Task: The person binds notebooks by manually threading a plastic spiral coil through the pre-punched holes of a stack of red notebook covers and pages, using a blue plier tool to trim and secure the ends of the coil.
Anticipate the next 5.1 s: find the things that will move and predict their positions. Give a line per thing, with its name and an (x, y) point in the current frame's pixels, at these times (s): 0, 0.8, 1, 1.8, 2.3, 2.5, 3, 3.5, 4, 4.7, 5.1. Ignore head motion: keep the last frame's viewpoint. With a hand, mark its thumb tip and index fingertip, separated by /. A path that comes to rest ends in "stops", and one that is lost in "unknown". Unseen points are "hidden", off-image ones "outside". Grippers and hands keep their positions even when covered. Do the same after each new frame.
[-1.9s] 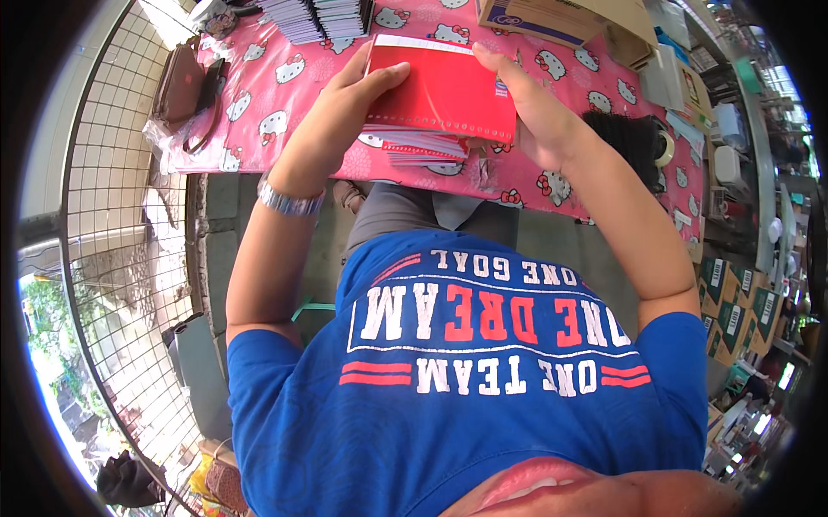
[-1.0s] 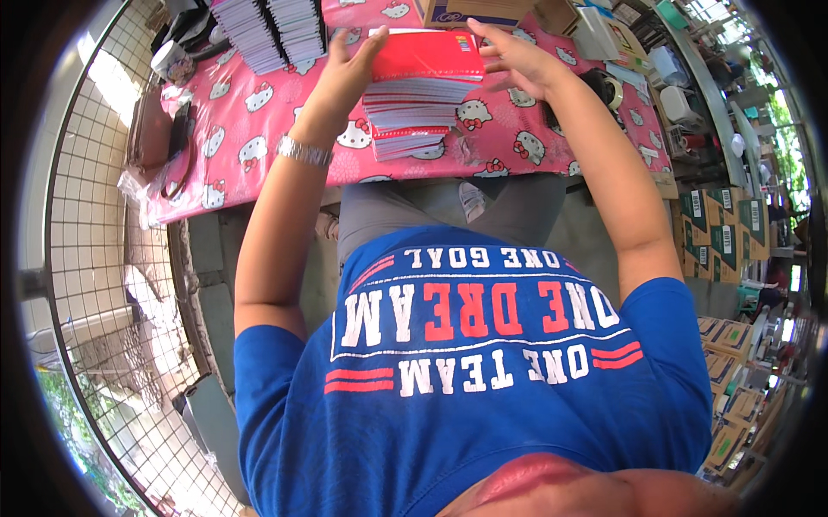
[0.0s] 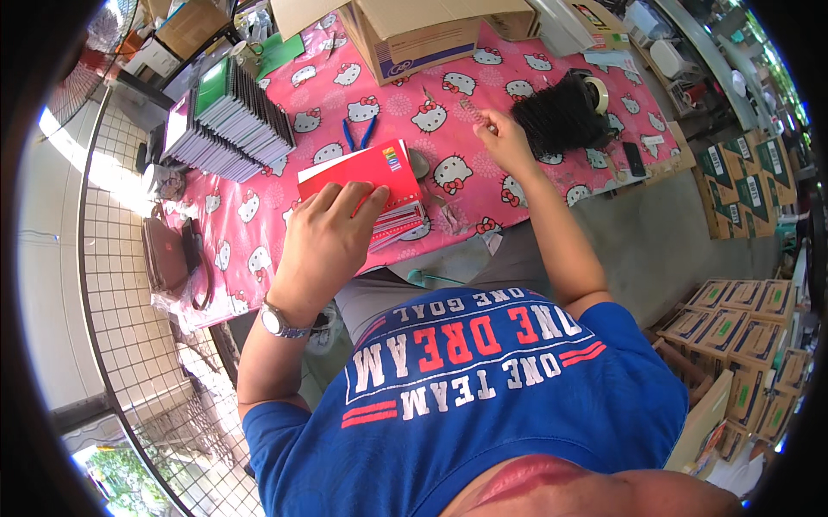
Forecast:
red notebook: hidden (343, 177) (336, 180) (341, 182) (341, 198) (354, 192) (353, 188) (351, 184) (375, 174) (382, 176) (367, 173)
black spiral coil: (481, 120) (412, 168) (417, 134) (410, 154) (453, 183) (482, 194) (471, 181) (476, 182) (438, 170) (410, 159) (366, 152)
blue-handled pliers: (358, 137) (358, 137) (358, 137) (358, 137) (358, 137) (358, 137) (506, 152) (503, 155) stops
olive green rubber pad: (418, 163) (418, 163) (418, 163) (418, 163) (418, 163) (418, 163) (418, 163) (426, 134) (454, 143) (416, 124) (390, 118)
left hand: (368, 220)/(380, 191) (388, 153)/(378, 145) (388, 158)/(375, 153) (387, 170)/(377, 157) (385, 207)/(398, 178) (398, 208)/(395, 178) (388, 190)/(382, 173) (365, 190)/(342, 170) (398, 174)/(373, 149) (397, 167)/(362, 137) (356, 162)/(334, 139)
right hand: (474, 128)/(477, 114) (427, 173)/(410, 121) (426, 143)/(408, 120) (424, 161)/(399, 153) (418, 100)/(390, 98) (382, 127)/(364, 118) (464, 155)/(470, 145) (418, 154)/(415, 140) (435, 158)/(408, 158) (420, 137)/(402, 139) (381, 127)/(366, 134)

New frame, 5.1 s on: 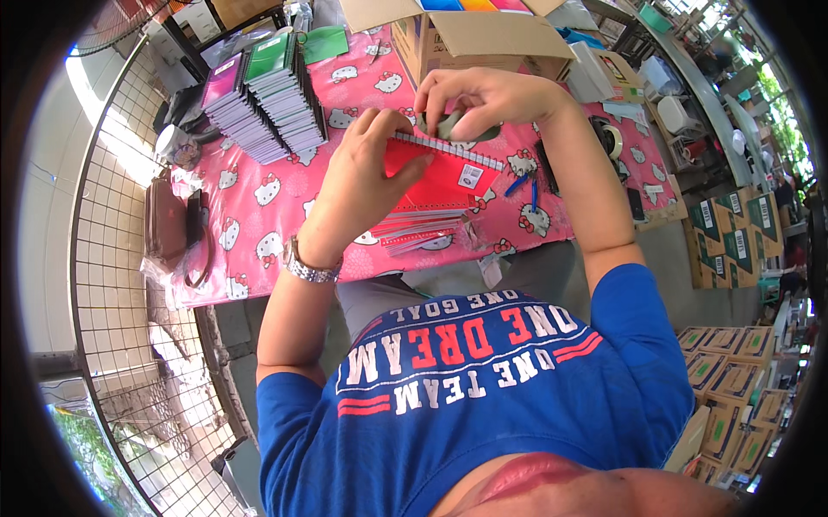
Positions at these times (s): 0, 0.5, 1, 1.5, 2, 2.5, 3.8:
red notebook: (437, 169) (450, 145) (437, 141) (438, 140) (445, 124) (435, 127) (306, 240)
black spiral coil: (450, 149) (457, 125) (439, 122) (438, 120) (448, 108) (434, 110) (289, 240)
blue-handled pliers: (527, 182) (527, 182) (517, 196) (508, 208) (513, 196) (439, 174) (509, 215)
olive green rubber pad: (463, 127) (476, 155) (481, 169) stops
left hand: (422, 159)/(408, 133) (410, 140)/(401, 125) (393, 140)/(383, 123) (395, 147)/(389, 137) (411, 143)/(409, 117) (395, 152)/(395, 123) (426, 219)/(436, 199)
right hand: (467, 130)/(442, 135) (449, 130)/(459, 122) (515, 187)/(531, 183) (508, 185)/(517, 184) (505, 203)/(509, 184) (440, 191)/(427, 146) (541, 155)/(538, 140)

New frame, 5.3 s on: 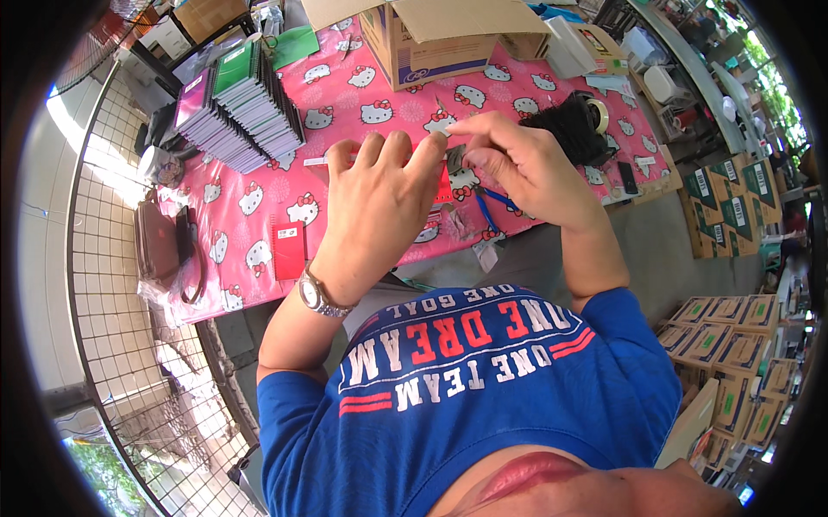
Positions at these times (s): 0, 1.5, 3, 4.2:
red notebook: (384, 174) (397, 162) (384, 147) (297, 252)
black spiral coil: (459, 150) (450, 160) (381, 120) (272, 251)
blue-handled pliers: (489, 203) (489, 203) (504, 186) (465, 219)
olive green rubber pad: (457, 162) (438, 127) (480, 171) (480, 171)
left hand: (431, 167)/(430, 143) (430, 169)/(395, 138) (349, 155)/(339, 138) (300, 237)/(292, 222)
right hand: (471, 163)/(452, 129) (475, 142)/(420, 129) (499, 201)/(508, 174) (470, 211)/(472, 187)

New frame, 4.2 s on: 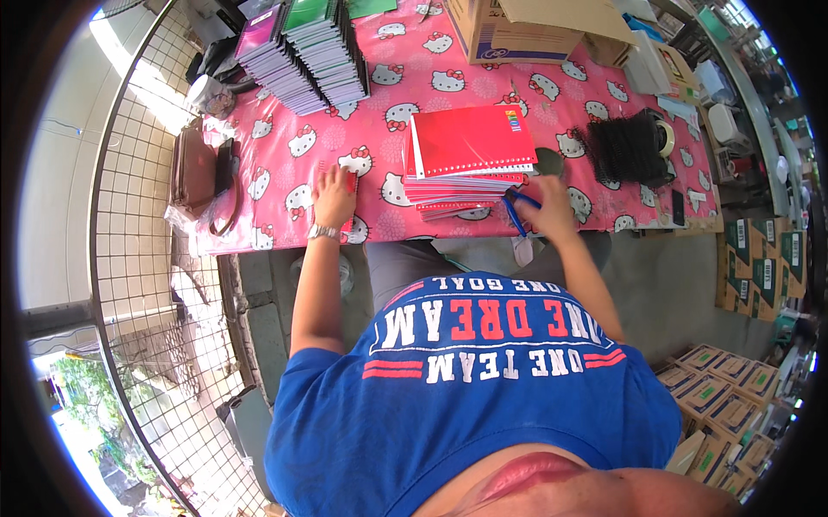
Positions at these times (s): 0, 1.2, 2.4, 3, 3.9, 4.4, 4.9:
red notebook: (471, 140) (443, 122) (450, 129) (468, 135) (474, 139) (479, 141) (471, 99)
black spiral coil: hidden (557, 114) (583, 152) (566, 156) (508, 124) (496, 118) (469, 73)
olive green rubber pad: (549, 163) (549, 163) (549, 163) (529, 114) (522, 84) (514, 85) (545, 152)
left hand: (347, 186)/(343, 169) (496, 121)/(493, 107) (515, 140)/(513, 125) (492, 137)/(478, 112) (451, 122)/(437, 98) (458, 122)/(446, 94) (435, 101)/(427, 92)
right hand: (524, 200)/(532, 177) (566, 128)/(544, 97) (544, 145)/(536, 130) (531, 141)/(528, 131) (547, 101)/(494, 88) (506, 94)/(475, 81) (509, 205)/(528, 174)

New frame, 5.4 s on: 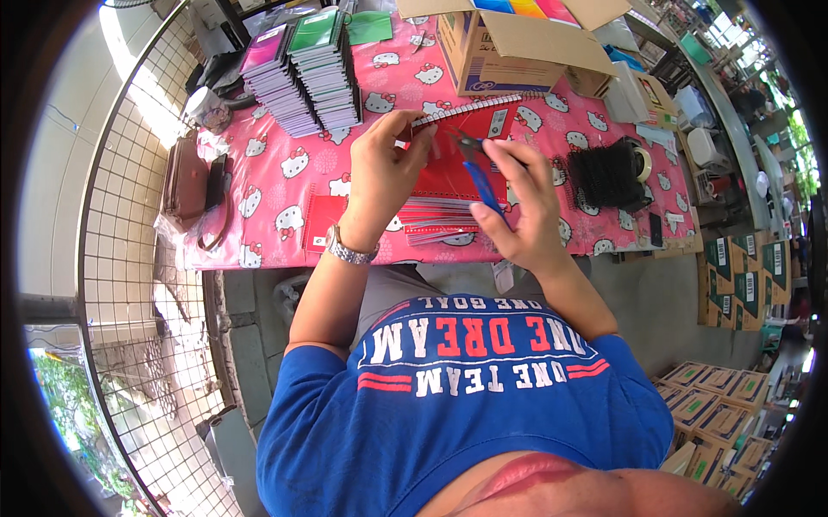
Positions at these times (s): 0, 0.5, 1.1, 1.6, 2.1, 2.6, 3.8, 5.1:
red notebook: (463, 127) (405, 108) (321, 228) stops
red notebook: hidden hidden (452, 172) (452, 172) (445, 174) (452, 153) (458, 162) (473, 172)
black spiral coil: (466, 109) (411, 98) (306, 217) (304, 214) (308, 221) stops
black spiral coil: hidden hidden hidden (559, 170) (545, 148) (542, 152) (564, 188) (493, 154)
blue-handled pliers: (480, 178) (453, 185) (498, 233) stops
olive green rubber pad: (525, 180) (525, 180) (525, 180) (525, 180) (525, 180) (525, 180) (524, 140) (501, 120)
left hand: (427, 130)/(424, 117) (366, 151)/(364, 127) (310, 234)/(298, 232) (340, 230)/(311, 228) (459, 213)/(470, 194) (493, 148)/(485, 136) (491, 174)/(479, 147) (457, 155)/(450, 129)
right hand: (485, 199)/(501, 142) (478, 203)/(463, 154) (516, 209)/(524, 191) (567, 174)/(570, 168) (544, 149)/(538, 132) (530, 158)/(528, 135) (525, 163)/(514, 145) (545, 137)/(488, 121)

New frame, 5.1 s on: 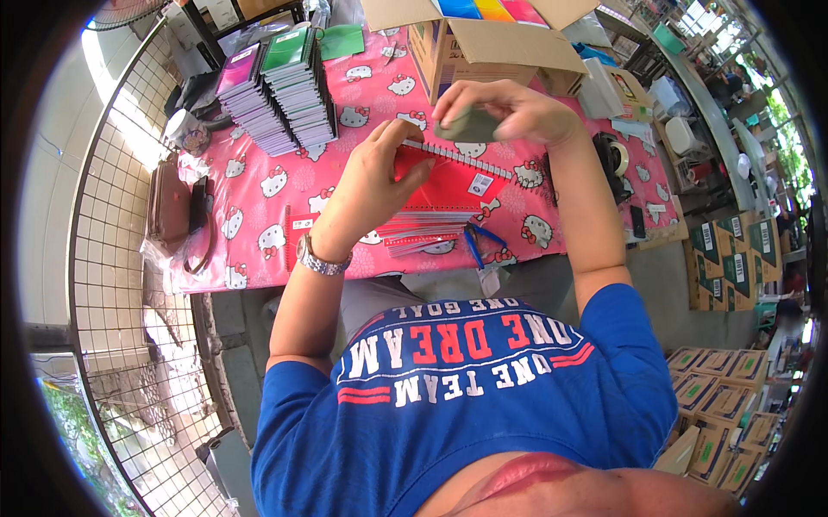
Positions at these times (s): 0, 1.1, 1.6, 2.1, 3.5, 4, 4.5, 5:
red notebook: (448, 178) (455, 127) (390, 114) (306, 248) (311, 231) stops
red notebook: hidden (420, 182) (420, 182) (420, 182) (426, 160) (429, 160) (433, 156) (442, 168)
black spiral coil: (463, 159) (460, 121) (413, 112) hidden (294, 229) stops
black spiral coil: hidden hidden hidden hidden (501, 158) (508, 164) (518, 188) (520, 185)
blue-handled pliers: (477, 239) (495, 199) (458, 192) (478, 240) (487, 234) stops
olive green rubber pad: (470, 125) (499, 183) (499, 183) (499, 183) (499, 183) (499, 183) (496, 189) (522, 142)
left hand: (429, 162)/(421, 137) (422, 149)/(418, 134) (358, 147)/(362, 128) (312, 217)/(308, 206) (451, 161)/(451, 149) (474, 163)/(478, 143) (472, 168)/(472, 154) (468, 178)/(452, 150)
right hand: (513, 138)/(457, 127) (487, 224)/(506, 171) (477, 213)/(454, 173) (485, 231)/(493, 209) (500, 166)/(492, 144) (509, 163)/(501, 135) (487, 189)/(493, 174) (534, 162)/(483, 148)

